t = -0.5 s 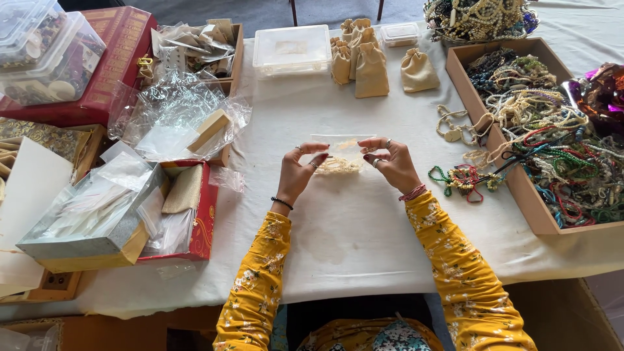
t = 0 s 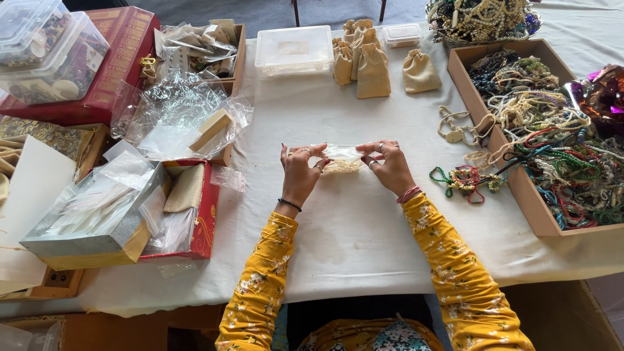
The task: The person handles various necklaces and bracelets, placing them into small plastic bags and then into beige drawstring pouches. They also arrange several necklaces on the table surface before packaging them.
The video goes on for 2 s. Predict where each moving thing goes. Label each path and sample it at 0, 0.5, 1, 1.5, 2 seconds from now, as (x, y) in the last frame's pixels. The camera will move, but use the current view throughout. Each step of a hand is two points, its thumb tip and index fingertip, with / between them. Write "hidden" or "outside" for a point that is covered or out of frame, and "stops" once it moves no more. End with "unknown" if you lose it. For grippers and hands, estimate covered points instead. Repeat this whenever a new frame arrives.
clear plastic bag with cream bead necklace: (341, 162) (339, 167) (336, 177) (330, 179) (333, 175)
left hand: (329, 162)/(326, 145) (319, 156)/(320, 153) (329, 154)/(335, 147) (320, 147)/(336, 147) (317, 146)/(335, 145)
right hand: (362, 159)/(357, 147) (366, 163)/(360, 154) (345, 184)/(350, 179) (339, 186)/(328, 177) (339, 183)/(325, 177)

